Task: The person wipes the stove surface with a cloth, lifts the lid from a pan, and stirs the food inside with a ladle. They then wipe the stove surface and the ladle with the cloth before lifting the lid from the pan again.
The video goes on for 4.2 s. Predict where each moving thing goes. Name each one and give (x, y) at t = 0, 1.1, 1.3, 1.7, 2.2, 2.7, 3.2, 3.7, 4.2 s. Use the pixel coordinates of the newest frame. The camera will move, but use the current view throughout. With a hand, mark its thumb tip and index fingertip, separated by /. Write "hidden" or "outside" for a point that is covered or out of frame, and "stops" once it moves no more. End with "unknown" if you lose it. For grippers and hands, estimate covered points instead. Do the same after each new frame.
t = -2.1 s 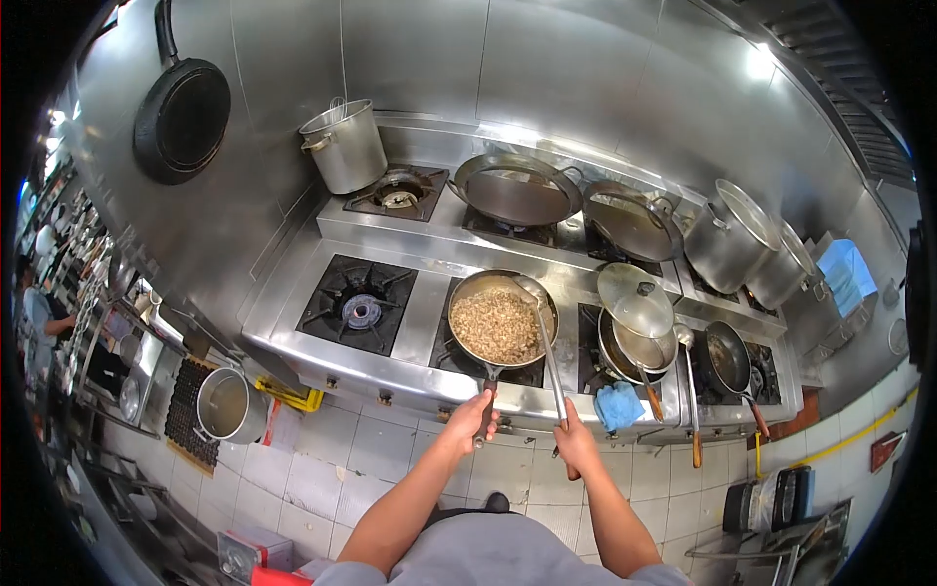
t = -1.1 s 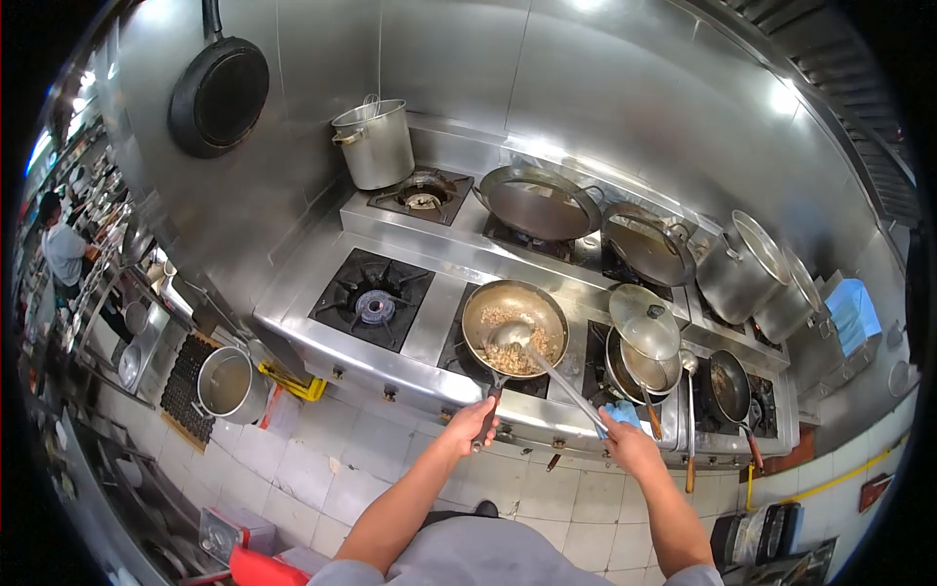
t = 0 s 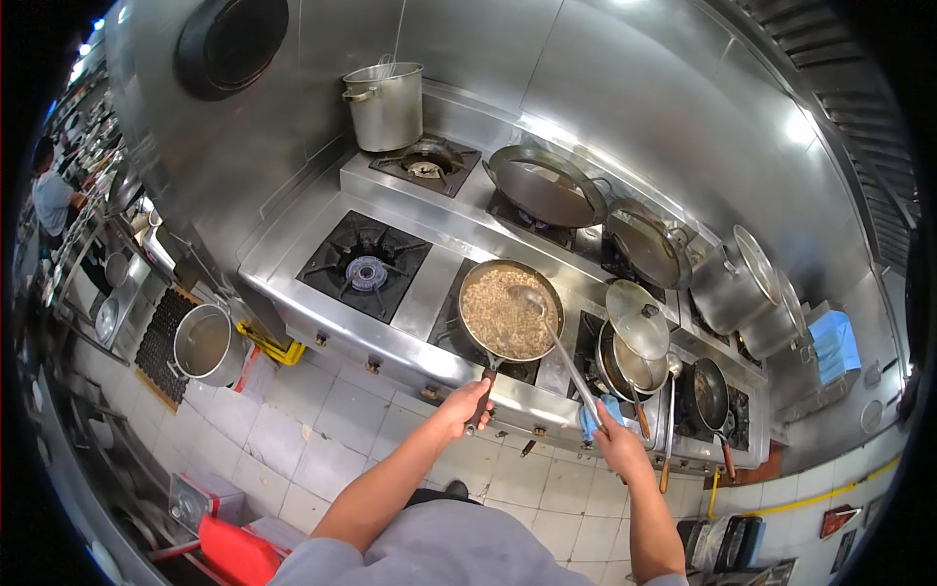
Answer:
large steel ladle with wooden handle: (572, 371) (558, 370) (569, 367) (560, 379) (550, 378) (532, 384) (546, 408) (553, 385) (543, 378)
right hand: (597, 433)/(602, 402) (602, 434)/(597, 401) (577, 432)/(588, 398) (557, 450)/(573, 415) (554, 450)/(570, 418) (535, 452)/(549, 424) (547, 472)/(562, 441) (550, 448)/(559, 415) (546, 450)/(562, 419)

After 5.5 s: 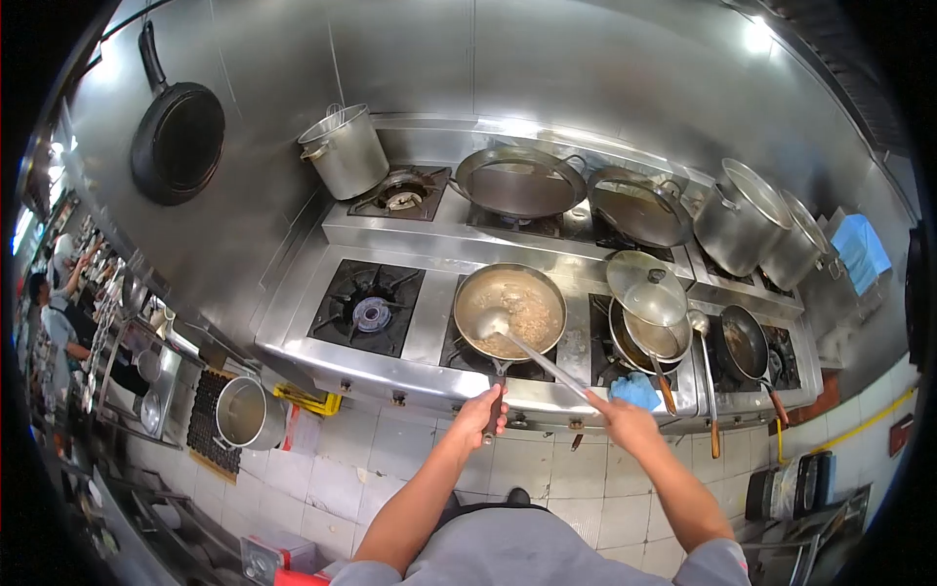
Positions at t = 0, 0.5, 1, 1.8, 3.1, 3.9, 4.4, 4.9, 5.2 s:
large steel ladle with wooden handle: (555, 372) (560, 380) (565, 390) (591, 397) (572, 357) (564, 385) (566, 373) (569, 393) (572, 389)
left hand: (496, 384)/(506, 391) (497, 387)/(509, 394) (517, 397)/(513, 397) (522, 417)/(518, 409) (506, 390)/(516, 396) stops
right hand: (607, 418)/(591, 391) (582, 443)/(587, 408) (599, 442)/(596, 407) (637, 446)/(627, 411) (591, 396)/(595, 367) (580, 445)/(588, 411) (577, 415)/(587, 380) (607, 450)/(605, 414) (608, 445)/(613, 405)

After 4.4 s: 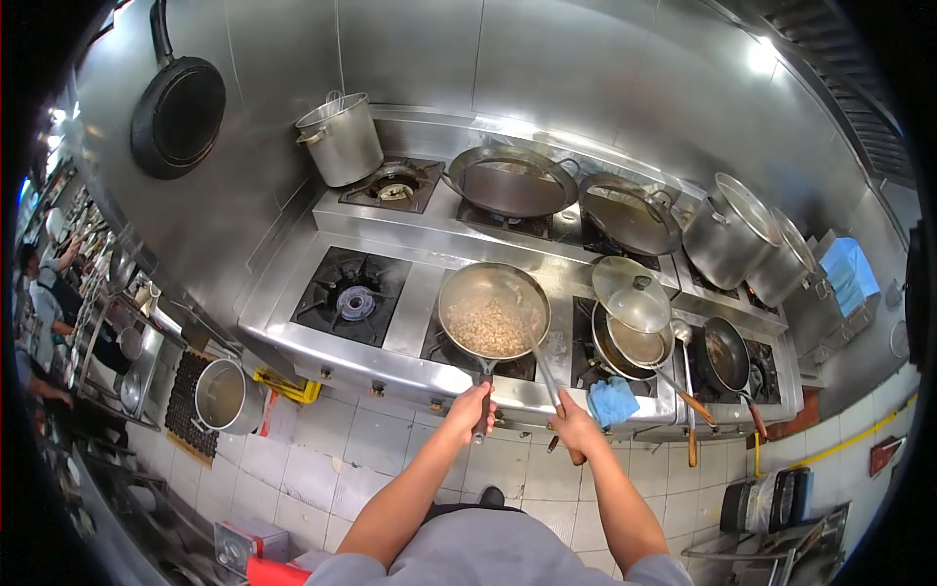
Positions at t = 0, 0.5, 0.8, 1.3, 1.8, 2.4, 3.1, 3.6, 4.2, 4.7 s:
large steel ladle with wooden handle: (546, 372) (549, 391) (552, 388) (551, 384) (541, 398) (513, 361) (555, 384) (559, 396) (581, 394) (549, 397)
right hand: (556, 414)/(567, 380) (585, 450)/(584, 414) (585, 445)/(592, 406) (572, 450)/(581, 412) (559, 459)/(571, 422) (547, 419)/(543, 382) (586, 462)/(592, 423) (599, 458)/(597, 420) (642, 438)/(627, 404) (593, 449)/(586, 417)

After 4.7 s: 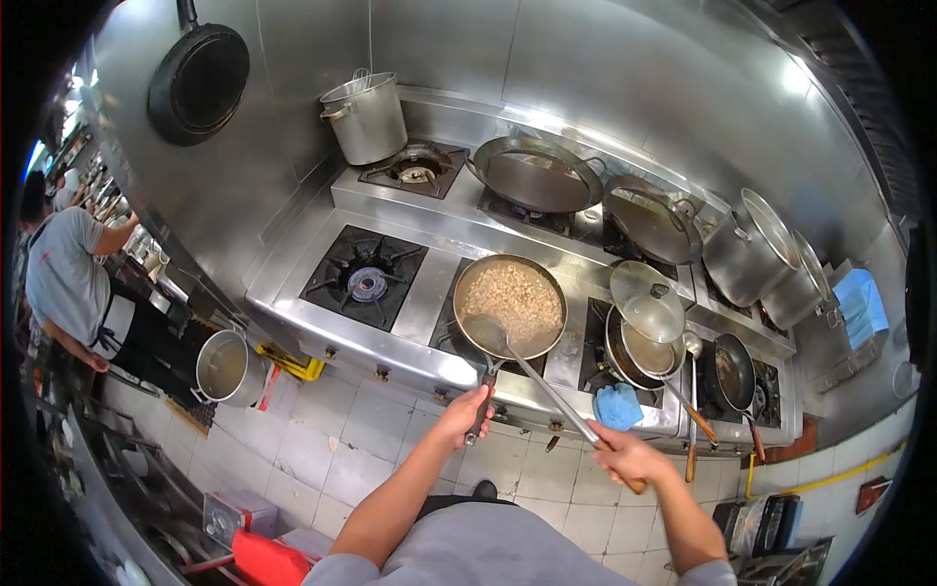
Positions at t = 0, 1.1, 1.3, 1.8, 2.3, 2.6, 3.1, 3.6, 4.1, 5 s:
large steel ladle with wooden handle: (558, 400) (562, 378) (551, 389) (560, 362) (561, 392) (547, 373) (562, 363) (547, 371) (548, 385) (540, 401)
right hand: (597, 458)/(592, 424) (566, 442)/(576, 416) (557, 451)/(551, 426) (566, 426)/(579, 392) (598, 464)/(602, 421) (554, 436)/(564, 399) (574, 425)/(582, 391) (566, 427)/(571, 390) (560, 455)/(572, 418) (566, 473)/(573, 437)

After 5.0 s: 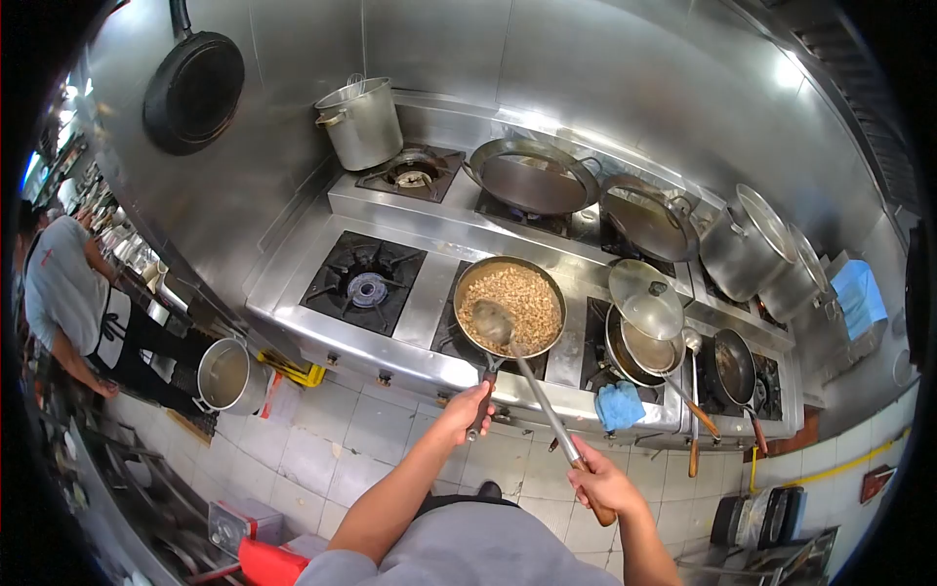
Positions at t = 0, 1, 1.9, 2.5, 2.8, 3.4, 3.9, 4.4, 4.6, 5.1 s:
large steel ladle with wooden handle: (543, 401) (537, 382) (551, 368) (537, 383) (531, 388) (529, 387) (589, 365) (576, 365) (573, 373) (573, 373)
left hand: (487, 382)/(494, 391) (489, 378)/(497, 387) (485, 378)/(490, 388) (492, 383)/(497, 394) (492, 382)/(498, 393) (490, 384)/(495, 393) (443, 421)/(447, 423) (386, 515)/(385, 516) (379, 511)/(380, 513) (407, 563)/(408, 562)
right hand: (571, 471)/(577, 436) (534, 463)/(544, 445) (549, 447)/(554, 441) (562, 453)/(573, 442) (553, 454)/(568, 425) (551, 453)/(563, 427) (578, 412)/(579, 408) (568, 409)/(585, 388) (639, 306)/(647, 292) (647, 285)/(650, 275)

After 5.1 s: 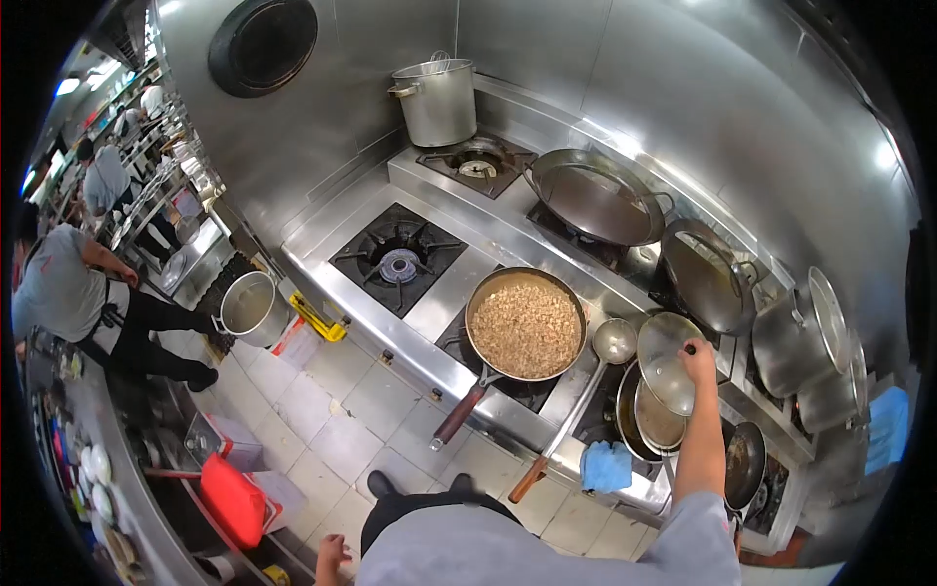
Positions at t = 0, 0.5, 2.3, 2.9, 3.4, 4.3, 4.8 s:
glass lid with black knob: (672, 362) (592, 341) (506, 332) stops
left hand: (341, 533)/(343, 533) (358, 497)/(358, 495) outside outside (312, 581)/(314, 578) (312, 524)/(314, 522) (314, 507)/(316, 505)
right hand: (682, 349)/(689, 340) (600, 331)/(603, 316) (472, 389)/(478, 374) (450, 433)/(444, 440) (416, 540)/(424, 530) (465, 532)/(471, 527) (442, 536)/(450, 530)

